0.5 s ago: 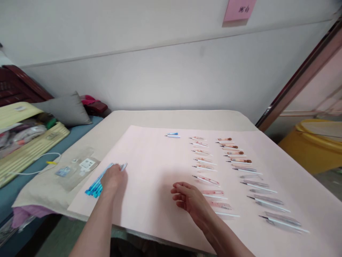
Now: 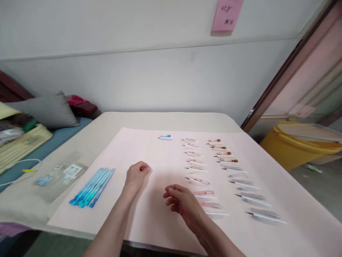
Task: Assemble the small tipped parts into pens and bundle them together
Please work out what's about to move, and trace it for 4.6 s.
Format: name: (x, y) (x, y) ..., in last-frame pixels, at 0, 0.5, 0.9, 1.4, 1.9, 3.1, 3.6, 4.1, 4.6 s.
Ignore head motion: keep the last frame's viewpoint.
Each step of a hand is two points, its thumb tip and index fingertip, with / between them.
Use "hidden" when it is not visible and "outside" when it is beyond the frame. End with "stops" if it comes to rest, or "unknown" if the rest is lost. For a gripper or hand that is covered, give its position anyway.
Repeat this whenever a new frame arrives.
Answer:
light blue pen front barrel: (165, 137) (165, 137) (162, 136) (162, 145) (159, 179) (156, 179) (154, 177) (145, 170) (154, 171)
darker blue pen rear barrel: (166, 136) (166, 136) (164, 135) (164, 145) (161, 177) (164, 178) stops
white pen refill with dark tip: (165, 139) (165, 139) (161, 138) (160, 145) (158, 177) (158, 179) (161, 177) (156, 183) (163, 183)
left hand: (147, 168)/(146, 170) (151, 162)/(151, 167) (149, 158)/(150, 162) (145, 157)/(145, 162) (140, 158)/(142, 164) (159, 181)/(159, 187) (155, 174)/(155, 175) (144, 167)/(145, 167) (156, 170)/(155, 170)
right hand: (169, 189)/(167, 190) (167, 155)/(165, 155) (166, 139)/(164, 136) (166, 146)/(166, 146) (165, 183)/(164, 178) (164, 190)/(161, 188) (168, 190)/(164, 186) (170, 198)/(163, 196) (171, 194)/(164, 192)

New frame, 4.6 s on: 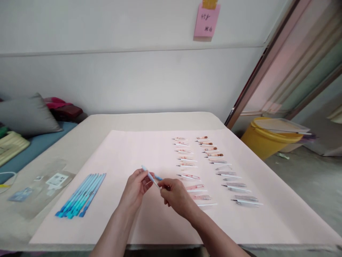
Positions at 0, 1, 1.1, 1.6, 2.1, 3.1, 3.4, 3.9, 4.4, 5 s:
light blue pen front barrel: (147, 172) (143, 172) (142, 171) (142, 169) (149, 173) (146, 173) (140, 170) (123, 162) (118, 162) (114, 164)
white pen refill with dark tip: (156, 183) (153, 180) (153, 180) (156, 178) (160, 181) (157, 181) (151, 175) (135, 165) (131, 165) (128, 168)
left hand: (148, 171)/(148, 171) (146, 169)/(146, 171) (145, 169)/(145, 172) (146, 168)/(147, 169) (155, 172)/(157, 175) (153, 173)/(154, 176) (147, 169)/(146, 171) (129, 160)/(128, 161) (125, 160)/(124, 161) (121, 162)/(120, 163)
right hand: (164, 192)/(158, 191) (158, 186)/(155, 189) (159, 185)/(156, 190) (163, 181)/(163, 191) (163, 180)/(164, 191) (160, 182)/(162, 183) (161, 164)/(161, 169) (153, 138)/(150, 138) (151, 152)/(151, 155) (152, 174)/(150, 176)

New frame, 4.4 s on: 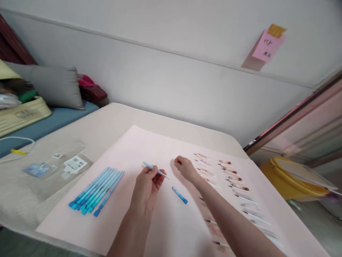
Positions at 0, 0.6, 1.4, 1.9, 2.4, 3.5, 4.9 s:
light blue pen front barrel: (150, 166) (147, 169) (148, 168) (149, 168) (153, 169) (184, 185) (190, 192)
darker blue pen rear barrel: (180, 195) (178, 194) (176, 194) (174, 192) (195, 209) (199, 207) (198, 205)
white pen refill with dark tip: (165, 176) (163, 179) (162, 177) (163, 177) (167, 179) (195, 201) hidden
left hand: (158, 167)/(157, 168) (155, 168)/(154, 170) (154, 167)/(154, 169) (155, 167)/(155, 169) (160, 170)/(159, 171) (192, 189)/(191, 191) (193, 191)/(193, 195)
right hand: (176, 162)/(175, 165) (174, 188)/(172, 189) (179, 197)/(174, 189) (176, 194)/(169, 186) (196, 202)/(194, 191) (198, 206)/(196, 205) (199, 204)/(194, 212)

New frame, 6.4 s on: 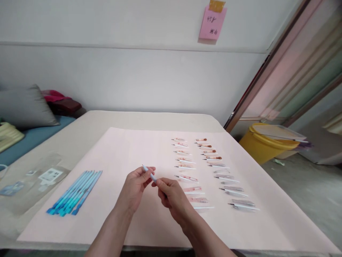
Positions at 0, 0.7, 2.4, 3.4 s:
light blue pen front barrel: (148, 172) (149, 173) (100, 186) (86, 184)
darker blue pen rear barrel: (156, 181) (161, 190) (109, 208) (81, 206)
left hand: (151, 170)/(153, 171) (153, 171)/(155, 172) (140, 166)/(145, 161) (138, 167)/(142, 167)
right hand: (157, 179)/(154, 187) (159, 179)/(154, 186) (114, 206)/(115, 201) (134, 212)/(130, 215)

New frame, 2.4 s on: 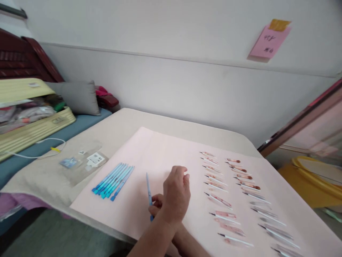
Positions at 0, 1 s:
light blue pen front barrel: (148, 183) (132, 177)
darker blue pen rear barrel: (151, 206) (124, 195)
left hand: (186, 175)/(190, 171) (179, 174)/(181, 174)
right hand: (149, 205)/(149, 200) (169, 218)/(165, 219)

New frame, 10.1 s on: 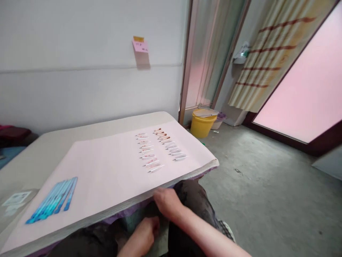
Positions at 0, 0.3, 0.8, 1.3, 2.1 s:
white pen refill with dark tip: (156, 169) (156, 169) (148, 173) (135, 171) (129, 163)
left hand: (159, 230)/(160, 231) (138, 163)/(139, 166) (126, 163)/(126, 163) (122, 168)/(121, 168) (128, 163)/(129, 164)
right hand: (158, 199)/(157, 200) (159, 170)/(159, 171) (151, 173)/(151, 173) (138, 175)/(138, 174) (131, 166)/(130, 169)

